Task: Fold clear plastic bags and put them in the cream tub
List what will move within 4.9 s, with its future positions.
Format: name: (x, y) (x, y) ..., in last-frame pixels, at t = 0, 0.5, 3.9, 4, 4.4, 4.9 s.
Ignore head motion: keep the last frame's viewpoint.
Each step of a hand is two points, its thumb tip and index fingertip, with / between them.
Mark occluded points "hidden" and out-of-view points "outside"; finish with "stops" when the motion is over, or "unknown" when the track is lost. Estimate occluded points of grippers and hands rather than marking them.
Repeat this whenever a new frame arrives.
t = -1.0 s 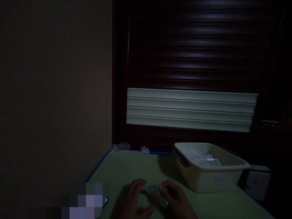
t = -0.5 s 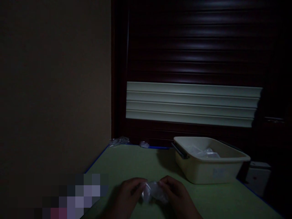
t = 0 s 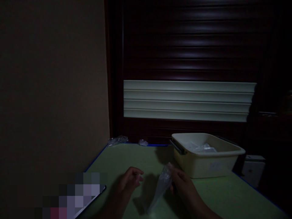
clear plastic bag: (152, 189) (152, 189) (151, 196) (155, 198) (151, 197) (145, 191)
left hand: (139, 175)/(142, 177) (153, 195)/(148, 197) (144, 185)/(146, 185) (149, 192)/(146, 183) (143, 172)/(139, 186) (129, 166)/(127, 165)

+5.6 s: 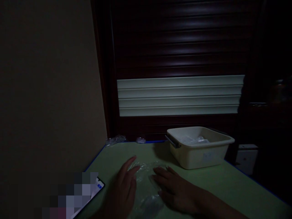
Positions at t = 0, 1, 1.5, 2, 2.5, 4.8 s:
clear plastic bag: (148, 191) (151, 186) (152, 188) (154, 188) (151, 187) (153, 180)
left hand: (132, 177)/(140, 170) (144, 197)/(141, 176) (149, 206)/(142, 177) outside/(142, 179) outside/(143, 179) (152, 211)/(144, 212)
right hand: (160, 194)/(151, 177) outside (167, 212)/(161, 203) (179, 209)/(177, 200) (170, 191)/(159, 182) outside

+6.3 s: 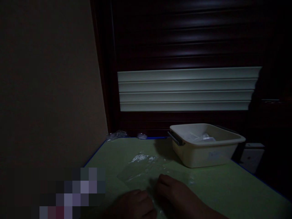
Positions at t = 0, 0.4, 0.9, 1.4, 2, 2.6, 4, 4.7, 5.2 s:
clear plastic bag: (151, 178) (152, 180) (156, 179) (159, 179) (161, 178) (159, 180) (158, 184) stops
left hand: (154, 214)/(150, 218) (153, 214)/(150, 215) (149, 207)/(146, 212) (153, 216)/(148, 215) (148, 210)/(151, 214) (157, 215)/(149, 212) (155, 218)/outside outside outside
right hand: (161, 197)/(156, 200) (168, 181)/(166, 187) outside outside outside/(154, 209) (164, 201)/(156, 181) (177, 208)/(168, 211) outside (169, 202)/(168, 197)

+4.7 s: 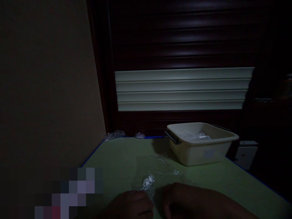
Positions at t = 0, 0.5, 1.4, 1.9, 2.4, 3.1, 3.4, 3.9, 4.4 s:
clear plastic bag: (156, 182) (154, 184) (154, 183) (154, 183) (155, 182) (152, 182) (151, 182) (150, 182) (149, 181)
left hand: outside (155, 218)/(157, 218) (154, 216)/(153, 212) (153, 214)/(154, 209) (151, 209)/(154, 212) (152, 210)/(151, 213) (151, 210)/(149, 214) unknown
right hand: outside (165, 199)/(165, 195) (163, 201)/(154, 207) (173, 203)/(164, 202) unknown

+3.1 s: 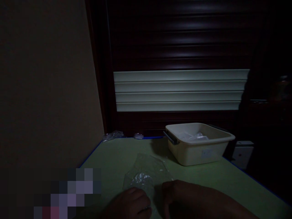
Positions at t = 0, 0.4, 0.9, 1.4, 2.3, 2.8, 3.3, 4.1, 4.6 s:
clear plastic bag: (151, 183) (150, 182) (148, 182) (147, 181) (147, 182) (150, 183) (148, 182) (147, 182) (144, 181)
right hand: outside outside (163, 198)/(158, 195) (164, 197)/(156, 197) (162, 193)/(159, 199) (173, 178)/(172, 185) (180, 196)/(165, 196) (173, 197)/(164, 200) (172, 200)/(155, 192)

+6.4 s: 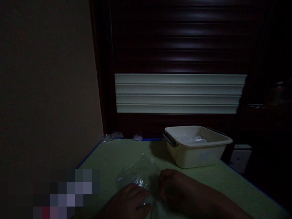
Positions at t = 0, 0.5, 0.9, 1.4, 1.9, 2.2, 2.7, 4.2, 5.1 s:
clear plastic bag: (143, 183) (144, 184) (143, 184) (143, 183) (146, 184) (146, 186) (145, 186) (146, 194) (149, 198)
left hand: (149, 210)/(150, 208) (150, 214)/(154, 214) unknown
right hand: (171, 201)/(165, 207) (166, 191)/(164, 196) (160, 188)/(158, 195) (164, 187)/(157, 185) (171, 182)/(165, 183) (167, 181)/(161, 183) (158, 188)/(154, 192) (157, 175)/(161, 177) (166, 177)/(162, 179)

